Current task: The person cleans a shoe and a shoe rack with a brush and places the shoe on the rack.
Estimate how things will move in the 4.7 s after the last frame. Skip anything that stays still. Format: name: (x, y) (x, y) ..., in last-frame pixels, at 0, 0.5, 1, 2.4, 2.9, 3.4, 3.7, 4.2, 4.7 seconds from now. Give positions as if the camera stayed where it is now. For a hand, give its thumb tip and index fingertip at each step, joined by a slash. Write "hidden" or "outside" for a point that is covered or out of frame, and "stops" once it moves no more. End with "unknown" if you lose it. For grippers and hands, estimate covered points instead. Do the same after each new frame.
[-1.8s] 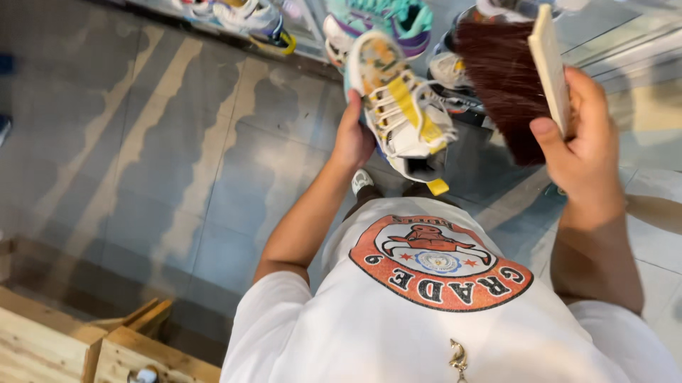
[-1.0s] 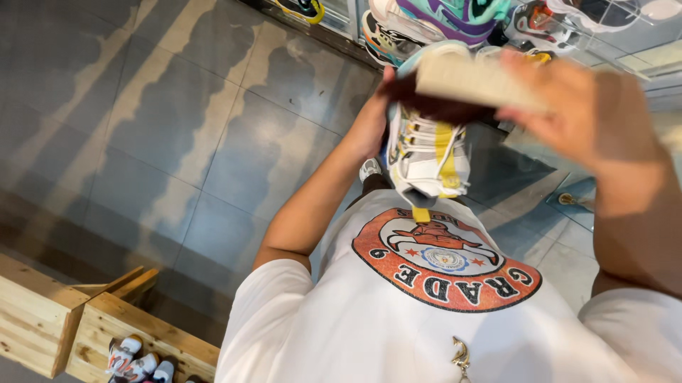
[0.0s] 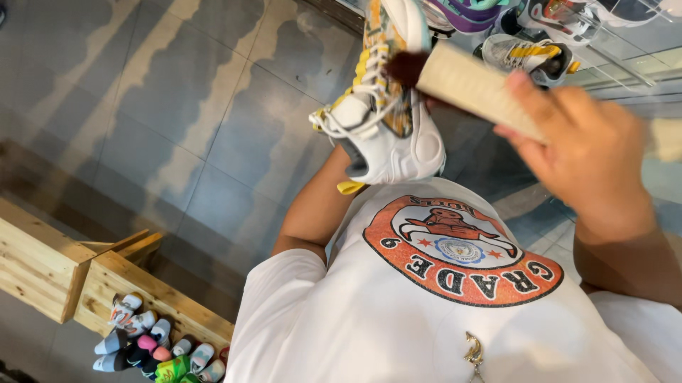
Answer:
white and yellow high-top sneaker with light blue sole: (382, 106) (384, 100) (396, 84) (393, 85) (400, 90) (433, 115) (435, 119) (432, 120) (427, 97)
wooden brush with dark bristles: (469, 90) (486, 93) (489, 102) (531, 80) (507, 81) (511, 56) (483, 70) (526, 50) (438, 127)
left hand: (362, 138)/(361, 88) (353, 80)/(382, 55) (381, 63)/(412, 60) (350, 89)/(363, 61) (369, 111)/(362, 81) (413, 122)/(401, 83) (434, 134)/(401, 81) (420, 128)/(408, 86) (384, 91)/(406, 81)
right hand: (501, 134)/(519, 85) (505, 142)/(516, 95) (508, 142)/(527, 92) (526, 125)/(567, 82) (511, 128)/(545, 85) (515, 98)/(545, 51) (515, 115)/(529, 72) (536, 94)/(568, 44) (470, 166)/(455, 130)

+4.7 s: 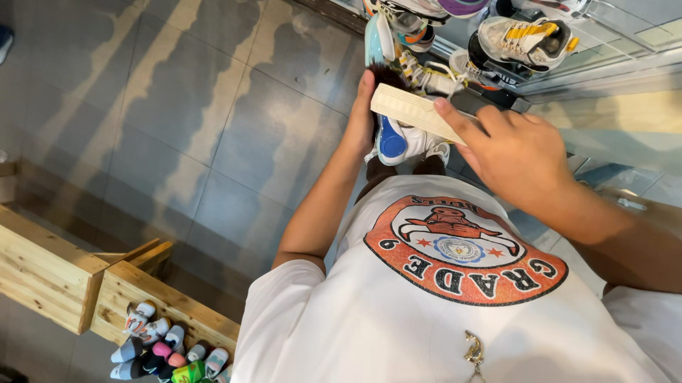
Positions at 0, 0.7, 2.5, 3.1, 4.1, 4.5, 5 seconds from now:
white and yellow high-top sneaker with light blue sole: (413, 83) (408, 90) (383, 108) (380, 102) (360, 72) (353, 69) (344, 74)
wooden brush with dark bristles: (424, 110) (422, 129) (504, 21) (510, 33) (434, 143) (440, 106) (468, 106)
left hand: (369, 79)/(392, 69) (365, 89)/(397, 88) (369, 92)/(417, 88) (375, 90)/(413, 83) (318, 97)/(350, 74) (315, 95)/(349, 69) (308, 97)/(341, 70)
right hand: (460, 148)/(440, 111) (461, 155)/(436, 116) (516, 68)/(543, 3) (520, 78)/(543, 21) (471, 152)/(456, 131) (466, 139)/(480, 100) (490, 141)/(504, 102)

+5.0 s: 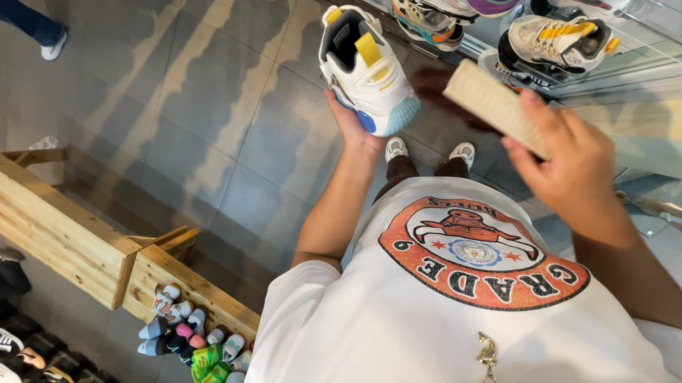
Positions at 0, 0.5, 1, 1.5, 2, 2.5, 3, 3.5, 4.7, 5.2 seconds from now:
white and yellow high-top sneaker with light blue sole: (367, 72) (365, 84) (370, 85) (404, 86) (434, 88) (442, 99) (414, 83) (436, 70) (425, 89) (424, 108)
wooden brush with dark bristles: (488, 106) (504, 98) (546, 80) (605, 123) (545, 121) (534, 54) (532, 93) (449, 129) (468, 118) (476, 104)
left hand: (330, 94)/(363, 68) (320, 105)/(340, 74) (322, 96)/(354, 62) (352, 69)/(423, 50) (379, 62)/(448, 52) (400, 62)/(451, 71) (375, 67)/(408, 62) (407, 69)/(429, 71) (430, 150)/(410, 91) (429, 145)/(403, 77)
right hand: (509, 143)/(526, 103) (522, 142)/(528, 108) (560, 124)/(589, 82) (586, 179)/(657, 128) (562, 161)/(596, 104) (563, 97)/(608, 35) (537, 130)/(542, 103) (466, 146)/(468, 117) (504, 155)/(526, 111) (519, 138)/(521, 106)

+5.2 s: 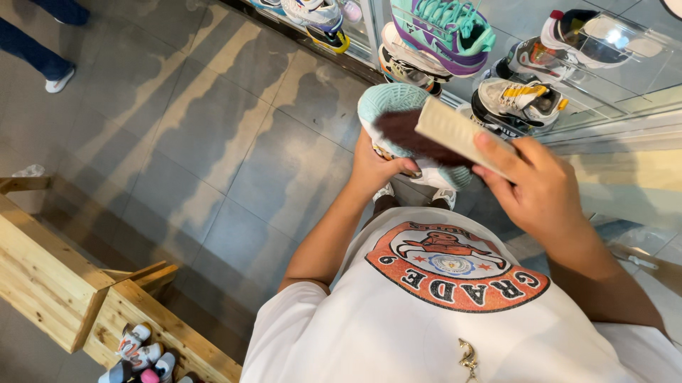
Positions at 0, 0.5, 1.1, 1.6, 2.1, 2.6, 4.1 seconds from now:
white and yellow high-top sneaker with light blue sole: (410, 140) (417, 141) (414, 142) (393, 128) (382, 150) (371, 142) (380, 128)
wooden brush with dark bristles: (453, 138) (448, 120) (486, 82) (512, 89) (483, 158) (453, 115) (476, 106)
left hand: (414, 171)/(392, 116) (417, 166)/(398, 119) (412, 173)/(395, 118) (376, 158)/(372, 105) (365, 189)/(365, 115) (353, 171)/(354, 112) (339, 119)/(378, 98)
right hand: (489, 168)/(489, 140) (482, 154)/(484, 125) (502, 127)/(516, 87) (524, 132)/(542, 94) (514, 186)/(516, 165) (484, 153)/(493, 117) (508, 137)/(502, 99)

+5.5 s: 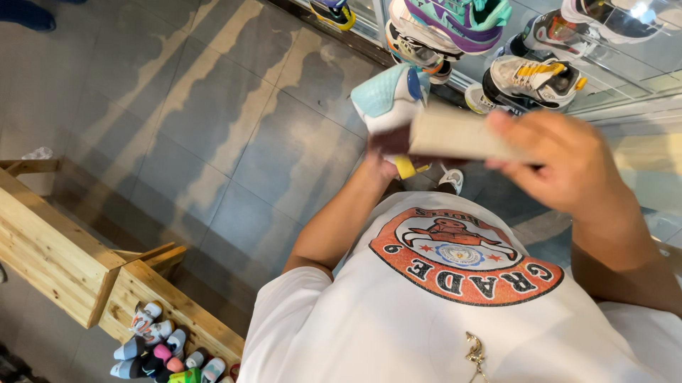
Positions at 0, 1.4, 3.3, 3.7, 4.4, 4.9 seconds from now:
white and yellow high-top sneaker with light blue sole: (392, 106) (402, 127) (446, 140) (455, 130) (513, 108) (627, 143)
wooden brush with dark bristles: (453, 136) (471, 130) hidden outside (650, 134) outside
left hand: (401, 104)/(427, 99) (374, 83)/(408, 83) (416, 99)/(445, 100) (424, 94)/(453, 94) (473, 73)/(510, 78) (623, 98)/(575, 109)

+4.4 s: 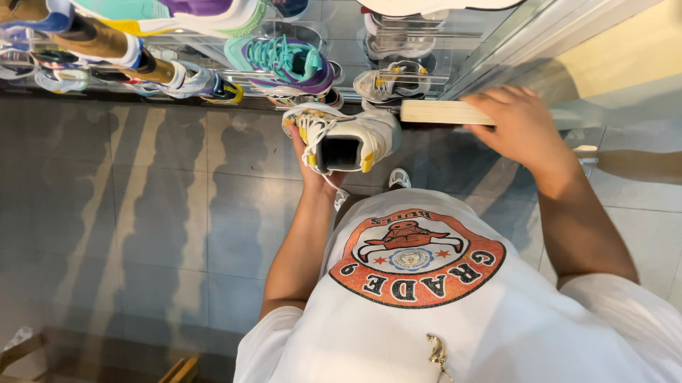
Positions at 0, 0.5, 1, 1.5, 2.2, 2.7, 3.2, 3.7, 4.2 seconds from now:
white and yellow high-top sneaker with light blue sole: (343, 138) (425, 134) (460, 97) (461, 55) (435, 45) (421, 50) (427, 42) (428, 36) (428, 34)
wooden brush with dark bristles: (450, 114) (528, 143) (577, 92) (571, 57) (550, 55) (537, 57) (530, 45) (539, 43) (540, 67)
left hand: (289, 131)/(330, 115) (389, 111)/(388, 118) (425, 92)/(405, 79) (427, 53)/(412, 48) (393, 41)/(384, 42) (377, 39)/(370, 45) (383, 33)/(375, 37) (381, 30)/(380, 34) (380, 32)/(382, 33)
right hand: (473, 130)/(470, 108) (526, 157)/(507, 139) (569, 112)/(544, 98) (574, 75)/(555, 50) (556, 71)/(531, 55) (552, 64)/(525, 49) (549, 57)/(521, 45) (549, 60)/(522, 47) (555, 78)/(529, 62)

